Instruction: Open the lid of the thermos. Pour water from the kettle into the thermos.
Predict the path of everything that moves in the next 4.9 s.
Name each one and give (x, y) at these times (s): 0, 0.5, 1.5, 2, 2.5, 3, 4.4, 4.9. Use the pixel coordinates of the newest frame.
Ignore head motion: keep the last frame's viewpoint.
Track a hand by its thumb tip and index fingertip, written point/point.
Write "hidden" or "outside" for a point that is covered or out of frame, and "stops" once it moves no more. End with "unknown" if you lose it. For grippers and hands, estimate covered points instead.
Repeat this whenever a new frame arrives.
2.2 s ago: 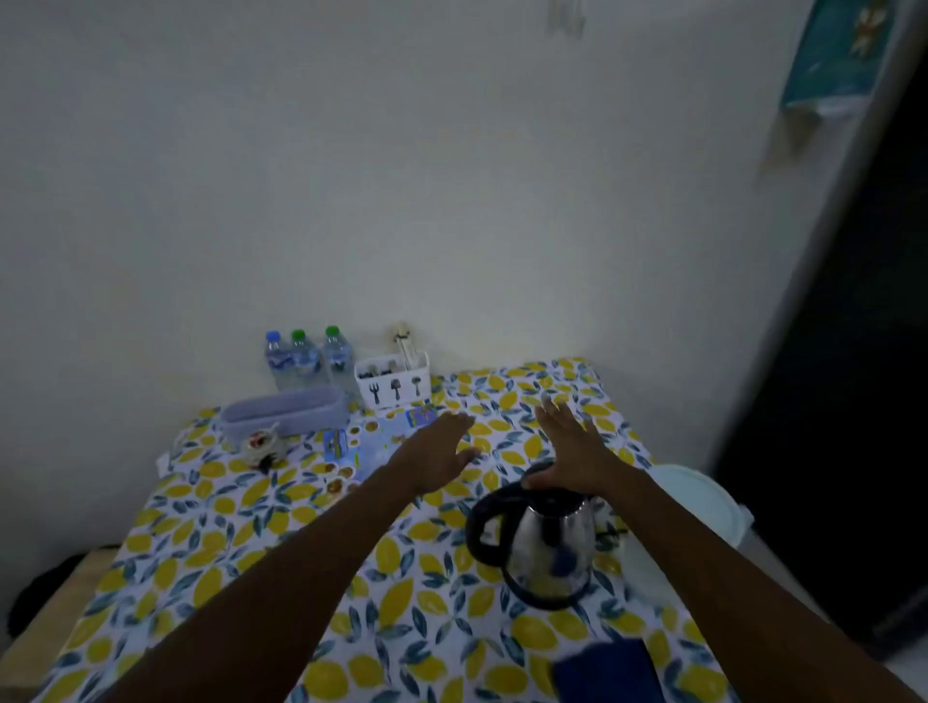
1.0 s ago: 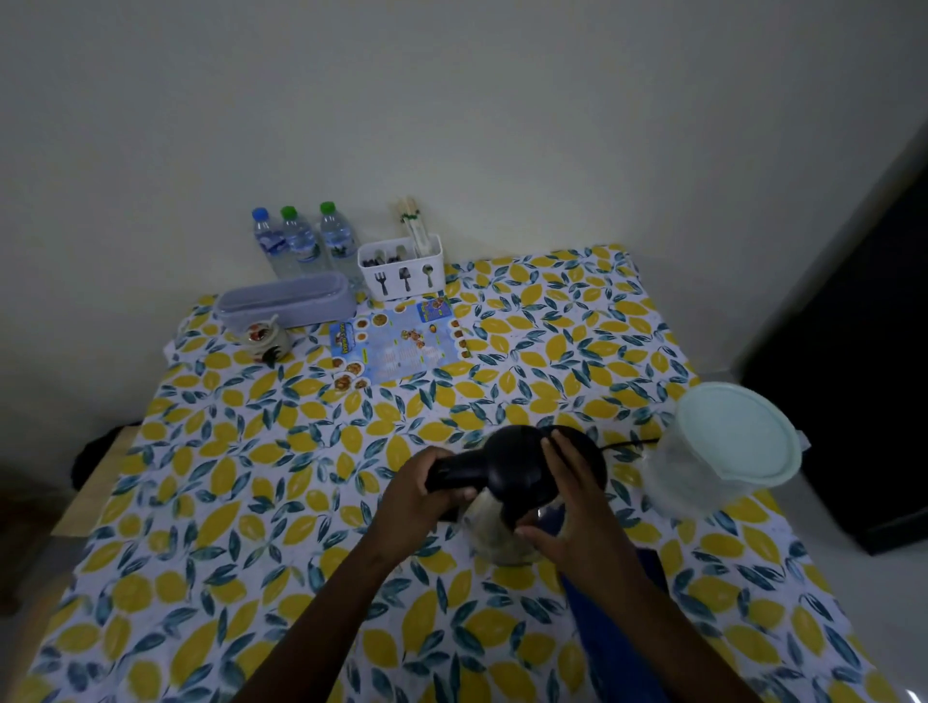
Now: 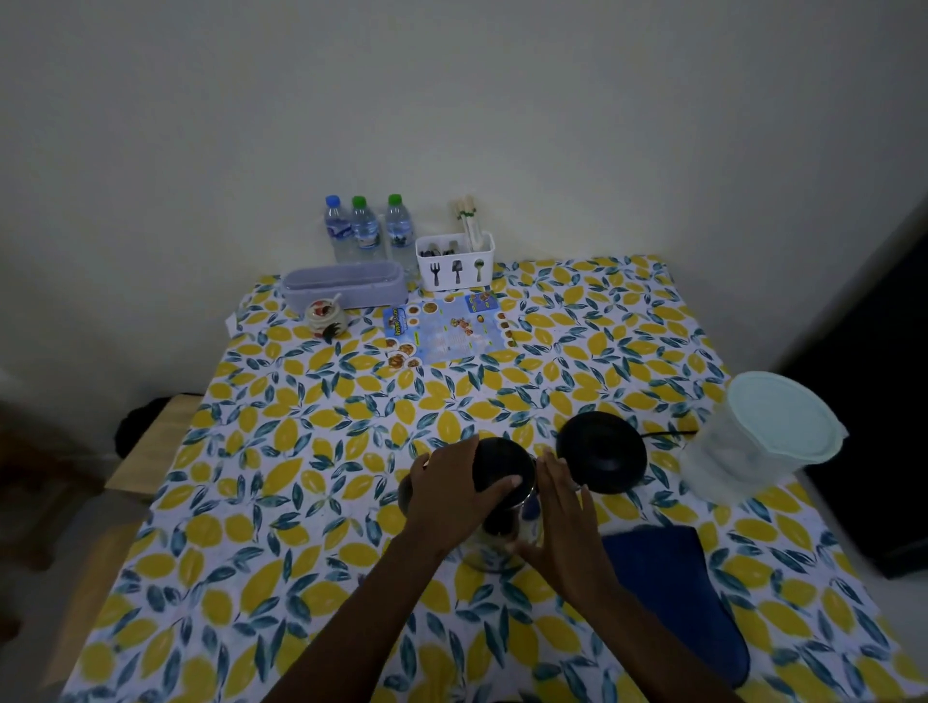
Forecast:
clear plastic pitcher with mint lid: (758, 439) (758, 439) (758, 439) (758, 439) (758, 439) (759, 433) (625, 454) (604, 441)
left hand: (514, 476)/(475, 433) (494, 453)/(483, 435) (411, 462)/(401, 426) (603, 492)/(606, 448) (790, 459)/(785, 415) (815, 474)/(799, 405) (664, 449)/(628, 386) (617, 424)/(580, 377)
right hand: (503, 536)/(543, 461) (502, 532)/(542, 461) (512, 543)/(542, 467) (674, 547)/(702, 512) (861, 462)/(867, 451) (812, 418)/(802, 431) (652, 387)/(661, 382) (605, 361)/(614, 354)

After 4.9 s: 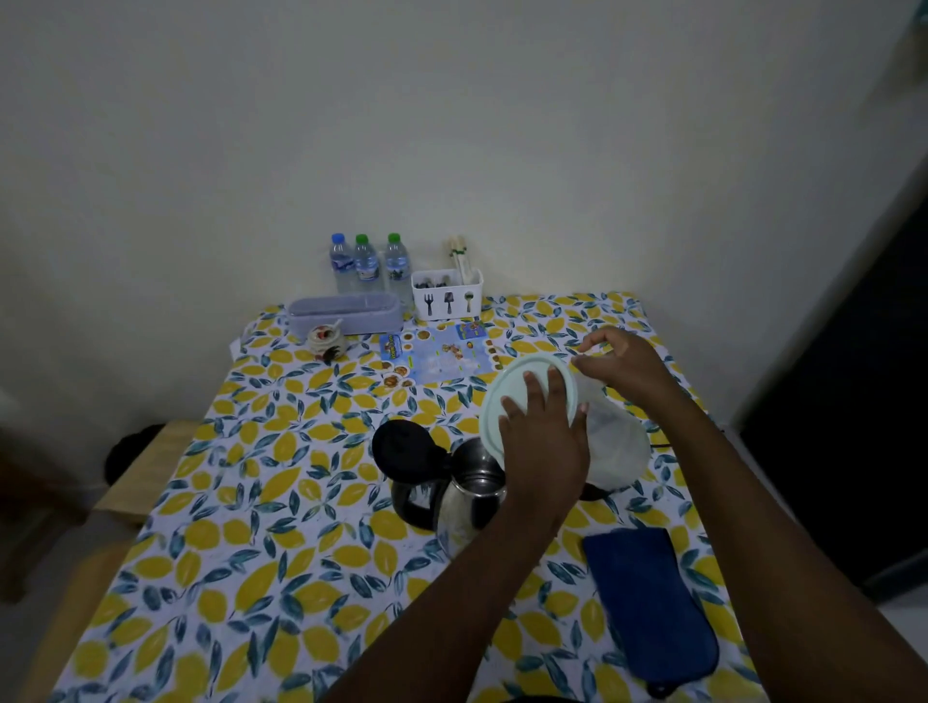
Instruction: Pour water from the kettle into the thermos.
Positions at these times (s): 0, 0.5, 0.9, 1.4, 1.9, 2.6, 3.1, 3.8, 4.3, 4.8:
clear plastic pitcher with mint lid: (573, 428) (578, 429) (585, 431) (586, 433) (587, 435) (587, 432) (586, 444) (689, 438) (704, 434) (707, 440)
left hand: (581, 407)/(551, 371) (578, 405)/(546, 369) (581, 408)/(548, 373) (580, 409)/(548, 373) (578, 408)/(545, 373) (578, 408)/(548, 372) (613, 428)/(587, 387) (723, 455)/(729, 413) (738, 472)/(730, 425) (732, 461)/(728, 425)
right hand: (572, 359)/(579, 353) (570, 359)/(578, 352) (570, 361)/(579, 356) (569, 363)/(579, 357) (568, 364)/(575, 358) (570, 361)/(580, 356) (608, 381)/(616, 385) (743, 415)/(746, 421) (756, 412)/(746, 421) (761, 449)/(770, 429)

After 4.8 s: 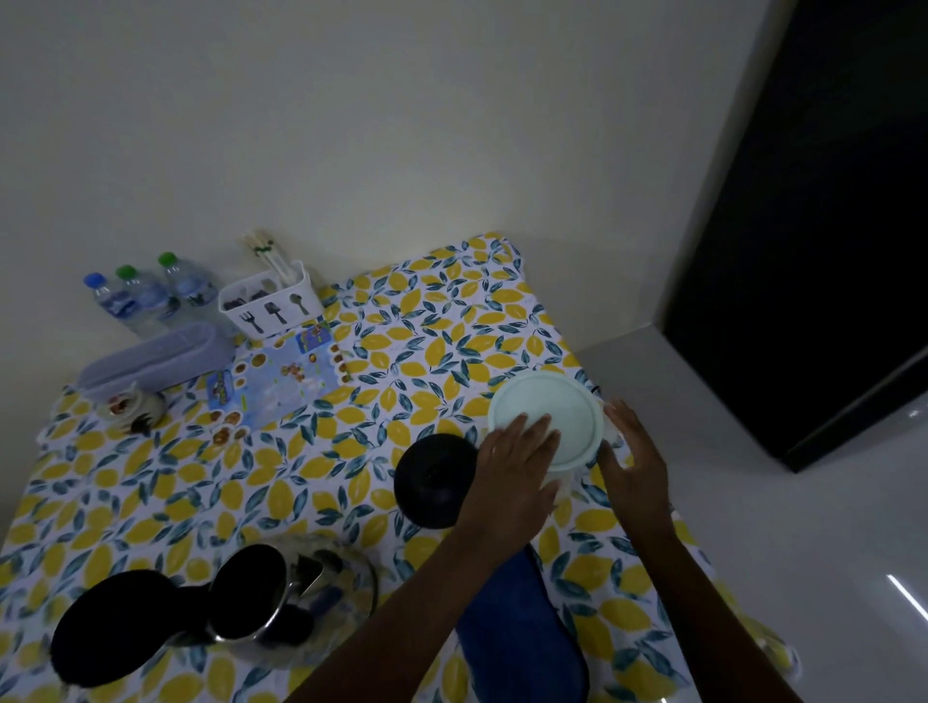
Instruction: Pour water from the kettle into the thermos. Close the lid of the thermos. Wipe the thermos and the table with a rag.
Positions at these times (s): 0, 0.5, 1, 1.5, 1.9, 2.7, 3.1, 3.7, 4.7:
steel thermos kettle with black lid and handle: (283, 596) (283, 596) (283, 596) (286, 617) (293, 612) (265, 637) (242, 644) (242, 644) (236, 650)
blue rag: (522, 635) (522, 635) (522, 635) (522, 635) (522, 635) (522, 635) (522, 635) (510, 612) (247, 593)
left hand: (554, 482)/(549, 433) (386, 598)/(381, 539) (91, 657)/(52, 615) (254, 614)/(234, 544) (266, 602)/(247, 538) (274, 606)/(250, 537) (251, 632)/(230, 573) (327, 680)/(334, 640) (195, 631)/(175, 609)
right hand: (595, 447)/(605, 415) (440, 594)/(477, 523) (296, 667)/(330, 573) (305, 658)/(339, 568) (300, 650)/(315, 557) (316, 638)/(316, 560) (352, 639)/(361, 567) (484, 642)/(487, 597) (188, 613)/(206, 562)

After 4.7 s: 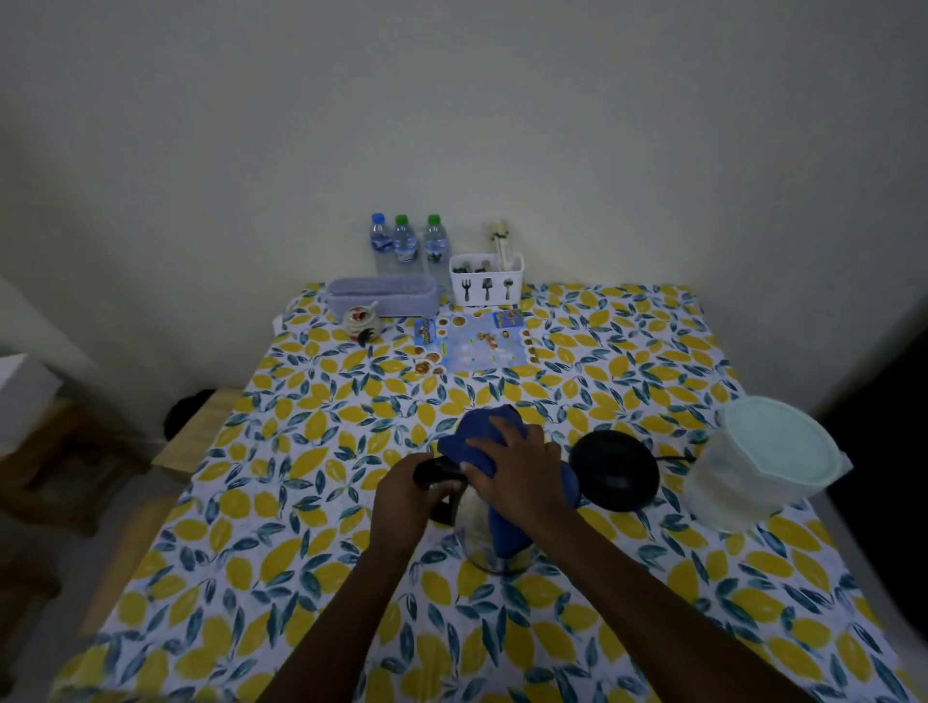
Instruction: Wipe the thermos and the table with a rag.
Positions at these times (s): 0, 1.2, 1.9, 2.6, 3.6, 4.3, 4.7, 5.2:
steel thermos kettle with black lid and handle: (486, 510) (502, 502) (504, 501) (499, 498) (478, 434) stops
blue rag: (508, 471) (550, 489) (533, 543) (515, 556) (568, 523) (523, 522) (507, 581) (525, 537)
left hand: (459, 483)/(443, 462) (510, 493)/(493, 431) (510, 493)/(492, 432) (488, 492)/(474, 441) (454, 432)/(438, 438) (437, 608)/(405, 550) (443, 653)/(406, 560) (443, 655)/(406, 559)
right hand: (468, 464)/(474, 438) (546, 436)/(525, 459) (527, 532)/(548, 502) (485, 557)/(544, 537) (533, 551)/(558, 505) (494, 540)/(498, 515) (499, 624)/(488, 595) (504, 552)/(506, 522)

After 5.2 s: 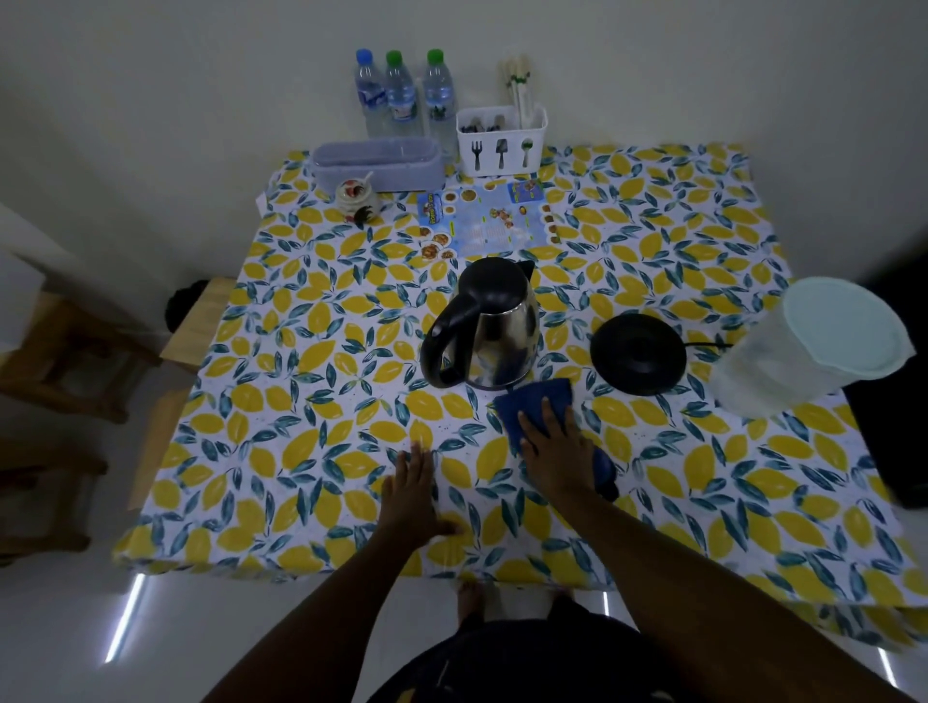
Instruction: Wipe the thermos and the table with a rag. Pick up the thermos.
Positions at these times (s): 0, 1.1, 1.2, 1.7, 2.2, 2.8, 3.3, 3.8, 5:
steel thermos kettle with black lid and handle: (493, 325) (493, 325) (493, 325) (493, 325) (493, 325) (493, 325) (493, 325) (492, 326) (660, 313)
blue rag: (548, 429) (498, 470) (523, 478) (552, 433) (693, 481) (740, 482) (734, 436) stops
left hand: (466, 529)/(425, 447) (464, 529)/(425, 448) (465, 528)/(426, 448) (466, 529)/(425, 449) (557, 505)/(542, 447) (598, 481)/(583, 434) (494, 359)/(478, 329) (469, 322)/(463, 326) (652, 285)/(635, 275)
right hand: (524, 441)/(525, 411) (491, 507)/(480, 473) (514, 519)/(502, 484) (532, 457)/(532, 421) (655, 506)/(665, 468) (666, 478)/(668, 458) (553, 374)/(565, 314) (496, 332)/(495, 268) (666, 324)/(711, 255)

